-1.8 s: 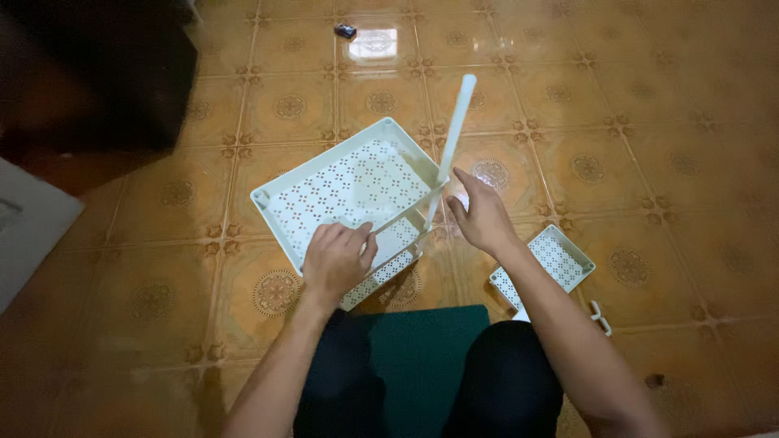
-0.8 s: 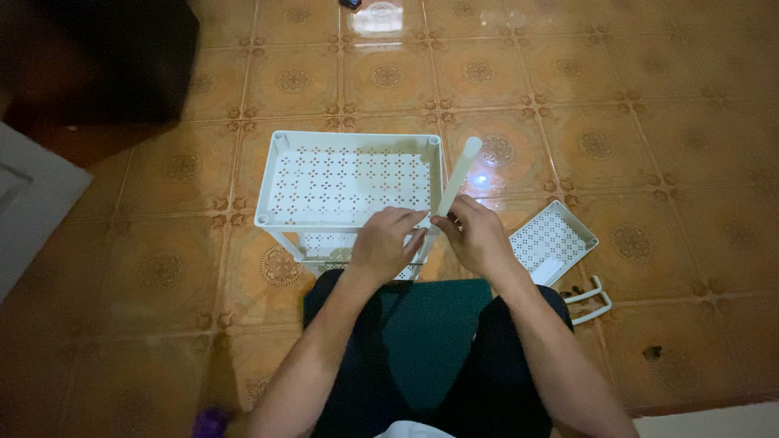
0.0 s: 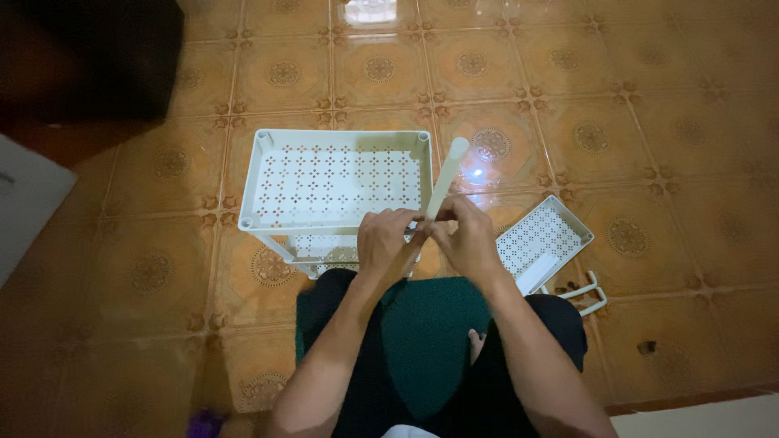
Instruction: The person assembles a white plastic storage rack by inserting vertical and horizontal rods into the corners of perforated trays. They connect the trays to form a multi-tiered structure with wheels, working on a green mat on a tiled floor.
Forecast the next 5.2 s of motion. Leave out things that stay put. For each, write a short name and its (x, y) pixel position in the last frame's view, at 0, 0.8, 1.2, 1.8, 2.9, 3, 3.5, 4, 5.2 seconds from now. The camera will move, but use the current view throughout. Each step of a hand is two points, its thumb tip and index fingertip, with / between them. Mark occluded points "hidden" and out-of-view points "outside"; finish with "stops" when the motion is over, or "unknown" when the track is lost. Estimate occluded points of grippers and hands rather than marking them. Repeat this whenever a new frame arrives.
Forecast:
white tiered storage rack: (338, 192) (338, 196) (340, 196) (338, 196) (338, 197) (339, 197) (337, 197) (290, 251) (290, 251)
white plastic rod: (447, 179) (451, 182) (450, 183) (451, 182) (441, 185) (443, 180) (406, 178) (470, 212) (601, 266)
left hand: (435, 224)/(426, 221) (441, 228)/(428, 224) (443, 234)/(433, 227) (440, 231)/(432, 226) (438, 232)/(425, 226) (438, 232)/(424, 228) (425, 230)/(414, 209) (428, 220)/(429, 197) (594, 279)/(595, 266)
right hand: (423, 224)/(433, 210) (426, 223)/(430, 211) (426, 221)/(428, 210) (427, 219)/(436, 210) (432, 216)/(422, 210) (433, 214)/(423, 203) (429, 214)/(439, 193) (485, 218)/(503, 198) (603, 283)/(614, 264)

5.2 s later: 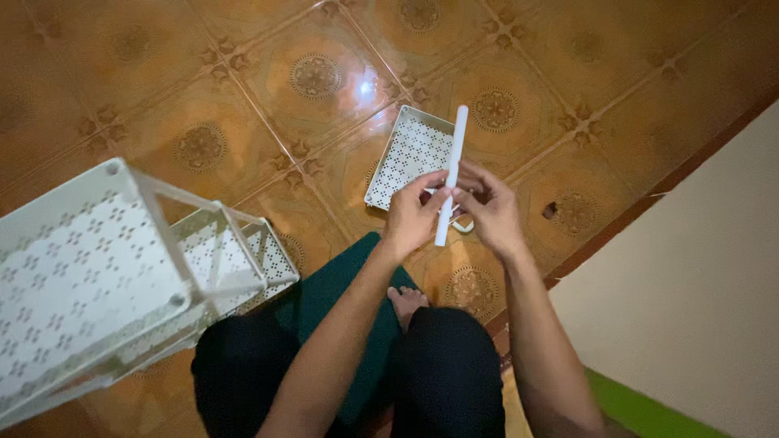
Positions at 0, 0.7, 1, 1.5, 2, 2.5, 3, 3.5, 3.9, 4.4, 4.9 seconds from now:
white tiered storage rack: (116, 286) (116, 286) (116, 286) (116, 286) (116, 286) (116, 286) (116, 286) (110, 242) (137, 225) (141, 229) (137, 232)
white plastic rod: (452, 175) (435, 190) (433, 191) (435, 185) (437, 175) hidden hidden hidden hidden hidden hidden
left hand: (447, 192)/(447, 176) (426, 214)/(427, 204) (422, 213)/(426, 206) (425, 215)/(429, 204) (420, 209)/(413, 187) (374, 189)/(363, 158) (305, 239)/(285, 196) (248, 264)/(230, 240) (264, 248)/(247, 234) (266, 246)/(254, 234) (261, 247)/(253, 228)
right hand: (456, 194)/(463, 167) (432, 221)/(435, 208) (431, 222)/(432, 208) (430, 224)/(431, 210) (422, 208)/(430, 188) (379, 191)/(378, 159) (301, 217)/(265, 162) (279, 260)/(275, 220) (280, 241)/(274, 234) (287, 238)/(288, 232) (285, 233)/(285, 235)

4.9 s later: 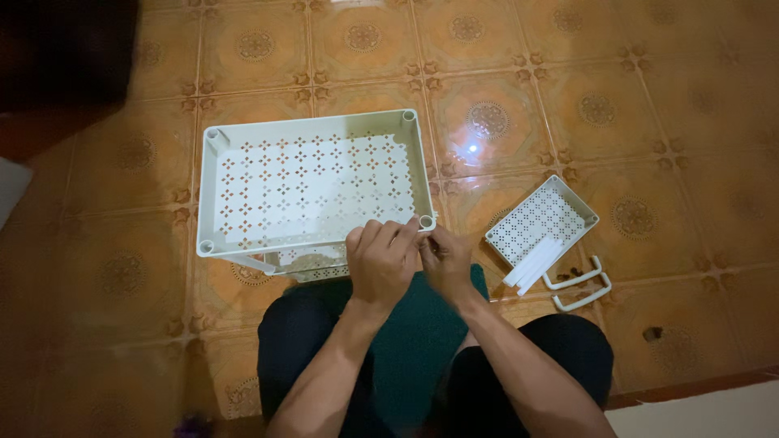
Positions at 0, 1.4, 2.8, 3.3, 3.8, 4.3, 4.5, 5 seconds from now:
white tiered storage rack: (314, 192) (312, 198) (336, 165) (391, 167) (426, 176) (431, 181) stops
left hand: (414, 234)/(415, 217) (416, 237)/(413, 222) (271, 262)/(263, 254) (260, 260)/(260, 239) (276, 262)/(274, 249) (282, 258)/(291, 268) (275, 257)/(285, 255) (271, 257)/(282, 254)
right hand: (419, 233)/(417, 235) (399, 224)/(401, 230) (301, 263)/(289, 244) (278, 248)/(265, 230) (290, 254)/(285, 239) (297, 264)/(310, 254) (300, 269)/(316, 257) (295, 260)/(303, 254)

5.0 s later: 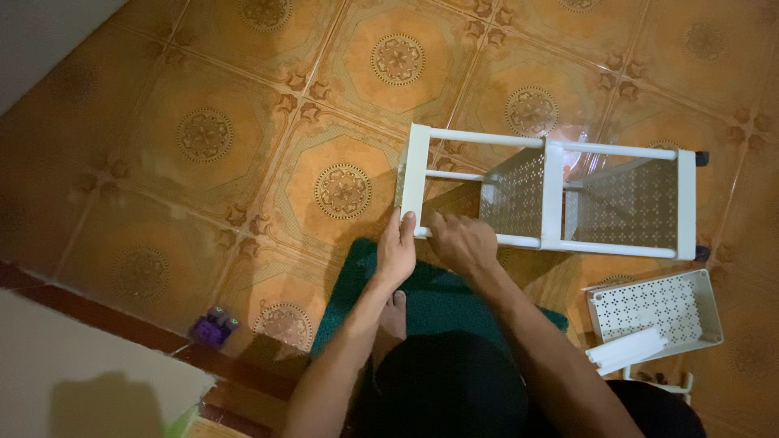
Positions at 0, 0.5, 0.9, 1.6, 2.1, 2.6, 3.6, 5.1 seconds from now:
white tiered storage rack: (551, 192) (554, 188) (556, 197) (556, 223) (561, 247) (567, 261) (566, 256) (570, 252)
left hand: (409, 213)/(410, 208) (410, 211)/(411, 211) (415, 218)/(411, 225) (409, 238)/(408, 239) (416, 212)/(401, 201) (430, 188)/(409, 185) (421, 181)/(410, 204) (414, 194)/(402, 212)
right hand: (431, 230)/(441, 228) (425, 241)/(437, 218) (424, 246)/(436, 228) (446, 209)/(447, 188) (440, 196)/(444, 182) (441, 208)/(444, 191) (443, 205)/(439, 179) (439, 200)/(443, 164)

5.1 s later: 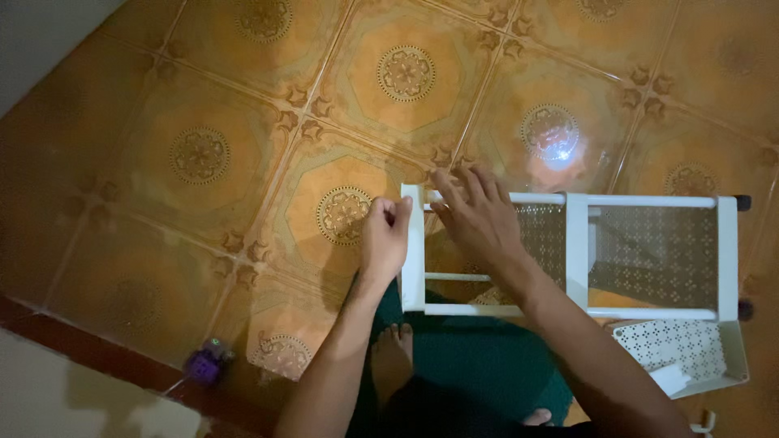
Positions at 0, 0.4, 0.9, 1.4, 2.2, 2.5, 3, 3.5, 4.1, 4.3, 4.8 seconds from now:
white tiered storage rack: (572, 254) (565, 239) (566, 224) (549, 208) (524, 214) (524, 211) (529, 209) (533, 203) (518, 197) (518, 194) (525, 225)
left hand: (409, 201)/(398, 219) (415, 267)/(408, 276) (404, 239)/(401, 253) (419, 267)/(397, 249) (390, 223)/(363, 206) (384, 251)/(369, 235) (384, 250)/(378, 237) (384, 242)/(376, 224) (382, 245)/(376, 228) stops
right hand: (436, 207)/(438, 170) (431, 280)/(436, 264) (448, 285)/(456, 266) (500, 269)/(510, 234) (538, 208)/(551, 186) (540, 187)/(554, 167) (542, 179)/(567, 145) (430, 273)/(433, 250) (445, 270)/(433, 245) (446, 263)/(444, 249) (445, 252)/(457, 241)

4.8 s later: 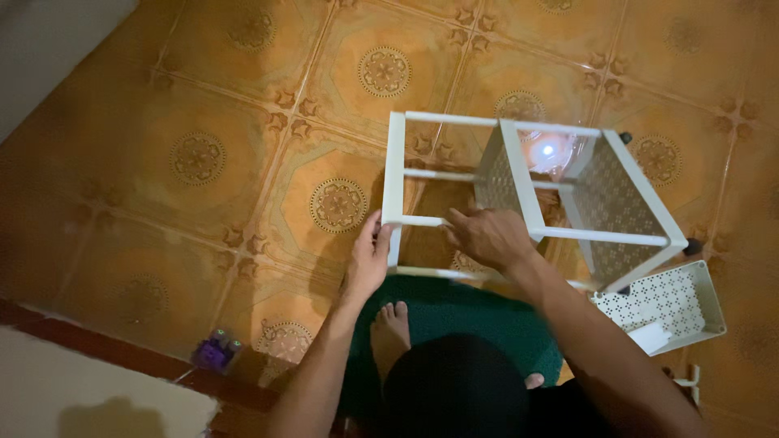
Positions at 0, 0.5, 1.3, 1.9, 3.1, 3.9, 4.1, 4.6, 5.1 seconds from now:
white tiered storage rack: (521, 201) (531, 232) (535, 275) (537, 274) (536, 260) (546, 224) (547, 210) (550, 205) (547, 203)
left hand: (386, 227)/(384, 213) (388, 214)/(386, 202) (388, 211)/(386, 206) (385, 207)/(386, 227) (387, 223)/(383, 233) (399, 229)/(400, 222) stops
right hand: (446, 231)/(457, 221) (440, 216)/(454, 214) (412, 217)/(416, 207) (406, 223)/(416, 209) (421, 218)/(416, 193) (427, 274)/(424, 249) (430, 258)/(426, 236) (428, 250)/(431, 239) (424, 244)/(431, 228)

